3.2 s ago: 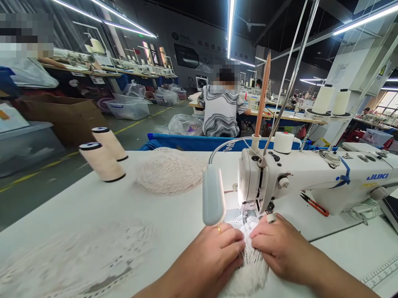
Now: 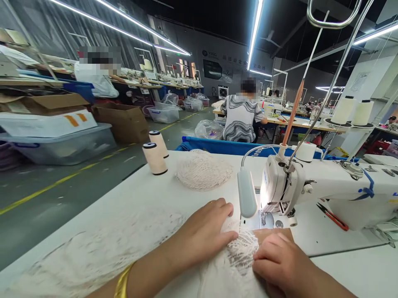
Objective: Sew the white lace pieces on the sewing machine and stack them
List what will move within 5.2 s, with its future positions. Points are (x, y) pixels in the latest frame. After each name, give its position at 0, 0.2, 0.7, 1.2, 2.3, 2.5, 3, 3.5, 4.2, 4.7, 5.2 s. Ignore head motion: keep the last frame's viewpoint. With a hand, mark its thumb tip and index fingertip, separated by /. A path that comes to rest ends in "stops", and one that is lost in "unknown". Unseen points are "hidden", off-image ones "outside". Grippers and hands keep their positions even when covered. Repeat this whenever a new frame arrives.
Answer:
white lace piece: (235, 258) (240, 262) (260, 269) (261, 268) (282, 295) (272, 278) (266, 273) (270, 264) (272, 256) (268, 225) (269, 231)
left hand: (231, 226)/(228, 223) (233, 227)/(229, 231) (246, 238)/(257, 245) (246, 235)/(261, 235) (268, 265)/(258, 280) (259, 242)/(253, 251) (258, 236)/(257, 252) (255, 240)/(263, 241) (258, 235)/(266, 237) (255, 233)/(261, 239) (260, 237)/(262, 249)
right hand: (261, 271)/(255, 275) (266, 276)/(273, 287) (266, 244)/(266, 251) (268, 244)/(269, 252) (279, 277)/(286, 279) (269, 240)/(271, 242) (269, 242)/(269, 249) (274, 235)/(269, 239) (276, 231)/(269, 233) (276, 232)/(271, 236) (265, 254)/(273, 255)

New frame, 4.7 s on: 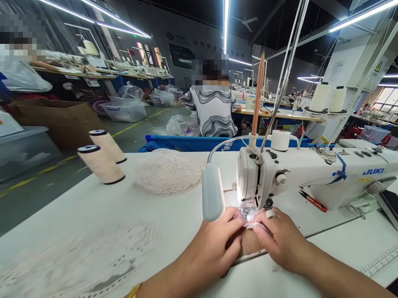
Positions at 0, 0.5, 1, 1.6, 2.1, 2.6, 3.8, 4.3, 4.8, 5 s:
white lace piece: (249, 222) (251, 228) (251, 227) (251, 226) (248, 222) (242, 216) (242, 226) (237, 223) (238, 214) (237, 208)
left hand: (236, 233)/(244, 238) (241, 236)/(245, 248) (238, 234)/(241, 246) (237, 236)/(246, 240) (236, 223)/(242, 222) (235, 231)/(231, 235) (240, 240)/(249, 246) (239, 247)/(246, 258) (235, 237)/(247, 241) (237, 228)/(245, 237)
right hand: (257, 228)/(252, 233) (247, 252)/(256, 251) (248, 254)/(254, 246) (250, 244)/(254, 242) (251, 235)/(249, 229) (255, 234)/(252, 233) (258, 237)/(254, 243) (258, 242)/(256, 249) (259, 230)/(252, 234) (255, 226)/(246, 224)

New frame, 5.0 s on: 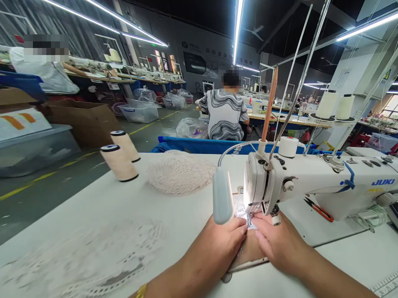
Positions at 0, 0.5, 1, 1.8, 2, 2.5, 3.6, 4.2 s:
white lace piece: (241, 212) (243, 207) (184, 164) (181, 172) stops
white lace piece: hidden hidden hidden (89, 282) (67, 290) (64, 291) (249, 277) (248, 279)
left hand: (242, 232)/(249, 242) (245, 218)/(244, 231) (176, 135)/(175, 136) (130, 269)/(118, 266) (122, 267)/(107, 281) (139, 248)/(126, 267) outside/(245, 287) (253, 252)/(238, 274)
right hand: (259, 232)/(250, 229) (260, 231)/(251, 232) (262, 231)/(249, 226) (263, 235)/(252, 228) (262, 233)/(252, 227) (261, 238)/(248, 239) (252, 275)/(250, 243) (250, 259)/(253, 247)

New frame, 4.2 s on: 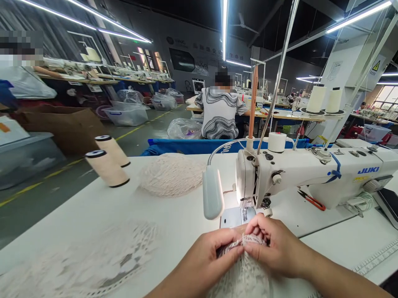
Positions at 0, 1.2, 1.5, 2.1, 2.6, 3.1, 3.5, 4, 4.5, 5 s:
white lace piece: (244, 269) (243, 267) (245, 268) (248, 269) (250, 264) (251, 261) (252, 258) (252, 256) (247, 245) (246, 223)
left hand: (248, 245)/(234, 266) (245, 239)/(248, 243) (244, 235)/(241, 251) (242, 235)/(234, 250) (238, 239)/(243, 246) (237, 239)/(246, 237) (239, 238)/(248, 232) (238, 237)/(247, 232) (229, 267)/(239, 261) (235, 234)/(232, 242)
right hand: (245, 251)/(248, 240) (246, 243)/(249, 244) (243, 248)/(244, 238) (250, 237)/(252, 239) (251, 234)/(249, 236) (258, 230)/(252, 236) (260, 227)/(255, 233) (260, 226)/(256, 231) (252, 279)/(251, 252) (255, 219)/(253, 227)

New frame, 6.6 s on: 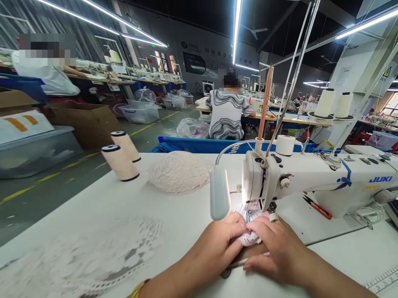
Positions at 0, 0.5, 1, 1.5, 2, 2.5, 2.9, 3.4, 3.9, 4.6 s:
white lace piece: (249, 226) (248, 223) (247, 222) (246, 219) (245, 215) (243, 210) (245, 232) (254, 251) (254, 248) (249, 232)
left hand: (241, 236)/(242, 251) (245, 240)/(243, 257) (237, 238)/(245, 249) (234, 242)/(247, 246) (237, 231)/(250, 237) (240, 225)/(250, 231) (240, 238)/(225, 253) (241, 246)/(249, 251) (240, 238)/(245, 246) (239, 246)/(251, 254)
right hand: (243, 258)/(247, 238) (261, 243)/(258, 253) (260, 243)/(255, 249) (262, 242)/(255, 247) (266, 235)/(257, 239) (266, 230)/(252, 227) (262, 236)/(250, 238) (266, 243)/(259, 252) (269, 239)/(261, 243) (265, 242)/(261, 249)

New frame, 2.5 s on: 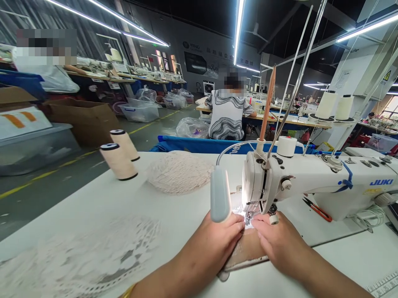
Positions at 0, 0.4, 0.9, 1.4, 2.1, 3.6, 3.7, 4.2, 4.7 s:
white lace piece: (243, 212) (245, 234) (253, 254) (253, 251) (249, 234) (239, 213) (240, 217) (220, 276) (231, 274)
left hand: (239, 227)/(249, 233) (240, 240)/(224, 255) (240, 249)/(248, 254) (239, 241)/(244, 249) (238, 249)/(250, 257) (236, 233)/(238, 223) (235, 228)/(234, 230) unknown
right hand: (265, 232)/(251, 229) (261, 239)/(249, 241) (265, 246)/(258, 255) (269, 242)/(260, 246) (265, 245)/(260, 253) (266, 238)/(252, 241) (262, 240)/(250, 246) (242, 263)/(230, 263) (254, 253)/(245, 259)

